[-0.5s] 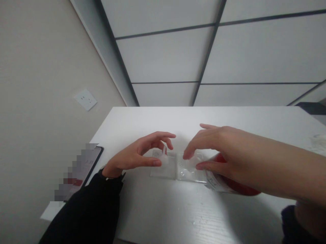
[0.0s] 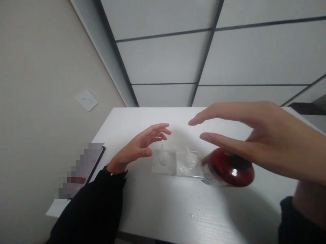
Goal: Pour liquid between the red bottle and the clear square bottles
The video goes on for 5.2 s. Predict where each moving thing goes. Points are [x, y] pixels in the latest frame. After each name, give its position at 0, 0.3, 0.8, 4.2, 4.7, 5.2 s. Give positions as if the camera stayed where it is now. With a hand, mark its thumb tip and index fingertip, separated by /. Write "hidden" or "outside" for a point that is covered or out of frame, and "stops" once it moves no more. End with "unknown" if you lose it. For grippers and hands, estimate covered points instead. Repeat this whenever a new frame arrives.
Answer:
red bottle with white label: [228, 169] [228, 169] [225, 176] [217, 163] stops
left hand: [152, 154]/[169, 126] [149, 136]/[159, 123] [177, 173]/[154, 141] unknown
right hand: [202, 134]/[191, 131] [241, 112]/[233, 115] [209, 178]/[226, 138] unknown

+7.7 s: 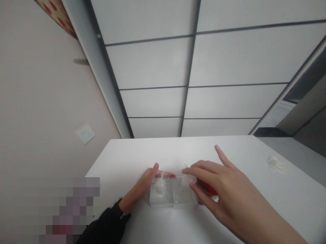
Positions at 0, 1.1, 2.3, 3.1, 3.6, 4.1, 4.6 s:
white pump top with tube: [189, 178] [194, 180] [194, 187] [191, 185] [191, 187] [195, 178] [194, 178]
right hand: [193, 181]/[181, 180] [198, 183]/[187, 181] [199, 187]/[189, 184] [197, 190]/[181, 188] [196, 186]/[182, 184] [192, 184]/[186, 180] [193, 180]/[187, 175]

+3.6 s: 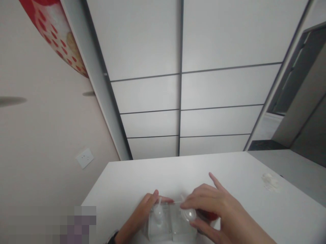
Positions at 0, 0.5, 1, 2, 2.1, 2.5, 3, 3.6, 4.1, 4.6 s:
white pump top with tube: [188, 213] [191, 203] [190, 202] [188, 182] [188, 183] [190, 185] [196, 181] [193, 181] [187, 187] [187, 183]
white pump top with tube: [158, 212] [158, 212] [158, 212] [158, 212] [158, 212] [158, 212] [155, 192] [148, 186] stops
left hand: [158, 188]/[171, 203] [161, 189]/[174, 203] [161, 189]/[173, 204] [148, 178]/[155, 178] [149, 181]/[153, 176] [163, 229]/[161, 193] [160, 196]/[158, 179] [147, 182]/[146, 180] [149, 188]/[150, 184] [148, 189]/[150, 182]
right hand: [192, 211]/[179, 210] [188, 209]/[182, 206] [190, 204]/[183, 199] [193, 184]/[192, 180] [195, 184]/[193, 180] [200, 188]/[194, 182] [201, 180]/[195, 177] [199, 181]/[194, 178] [192, 186]/[190, 183] [191, 185]/[190, 182]

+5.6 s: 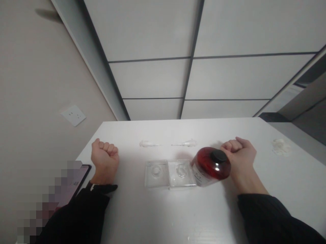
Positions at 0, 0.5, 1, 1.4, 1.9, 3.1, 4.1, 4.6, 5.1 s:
red bottle with white label: [210, 166] [210, 166] [210, 166] [210, 166] [211, 169] [211, 177] [209, 174] [219, 171] [220, 174]
small black bottle cap: [219, 156] [219, 156] [219, 156] [219, 156] [219, 156] hidden [207, 120] [197, 147] [199, 153]
left hand: [100, 135]/[97, 152] [150, 152]/[147, 142] [170, 184]/[174, 155] [167, 183]/[171, 159] [209, 170]/[215, 145] [229, 161]/[219, 145] [213, 135]/[206, 126] [201, 158]/[202, 151] [201, 160]/[205, 159]
right hand: [241, 133]/[238, 141] [253, 134]/[252, 152] [269, 154]/[264, 169] [246, 144]/[234, 144] [208, 179]/[211, 138] [208, 184]/[208, 149] [208, 183]/[209, 152] [216, 179]/[216, 152] [216, 184]/[216, 154]

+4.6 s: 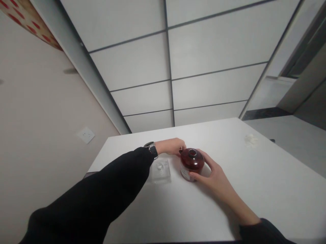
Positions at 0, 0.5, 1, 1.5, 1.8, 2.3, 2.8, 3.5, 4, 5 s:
red bottle with white label: [192, 164] [190, 165] [184, 188] [177, 195] [175, 199] [172, 197] [165, 197] stops
clear square bottle: [147, 178] [147, 178] [147, 178] [143, 174] [144, 173] [142, 176] [125, 187] [130, 192] [131, 193] [132, 195]
small black bottle cap: [181, 148] [182, 153] [182, 159] stops
left hand: [185, 157]/[187, 152] [185, 159]/[188, 157] [138, 155]/[142, 145] [140, 187]/[142, 159] [147, 186]/[145, 164] [147, 188]/[144, 167] [126, 202]/[125, 171] [133, 206]/[141, 169] [132, 210]/[145, 168] [135, 208]/[149, 168]
right hand: [188, 170]/[192, 150] [187, 173]/[190, 152] [183, 205]/[182, 171] [175, 222]/[170, 178] [173, 225]/[169, 180] [168, 218]/[168, 180] [164, 222]/[162, 181] [162, 224]/[160, 184] stops

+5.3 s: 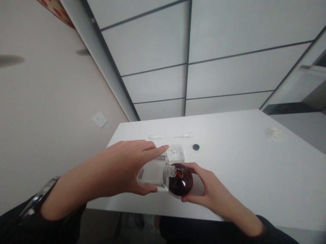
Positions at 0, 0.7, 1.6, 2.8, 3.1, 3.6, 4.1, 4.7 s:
red bottle with white label: [180, 180] [179, 179] [199, 167] [212, 157] stops
clear square bottle: [155, 173] [153, 173] [138, 156] [141, 146] [139, 145] [137, 144] [130, 142] [138, 143]
crumpled white tissue: [274, 134] [274, 134] [274, 134] [268, 134] [268, 158] [172, 189] [150, 159] [189, 179]
left hand: [154, 185]/[168, 151] [150, 186]/[165, 154] [140, 165]/[136, 146] [144, 147]/[137, 138] [142, 150]/[133, 138] [141, 151]/[131, 139] [134, 150]/[124, 136] [141, 152]/[131, 136]
right hand: [179, 200]/[176, 167] [179, 201]/[177, 167] [196, 180]/[205, 158] [262, 133]/[265, 128] [282, 159]/[271, 158] [177, 207]/[163, 197] [150, 170]/[145, 164] [195, 196]/[185, 180]

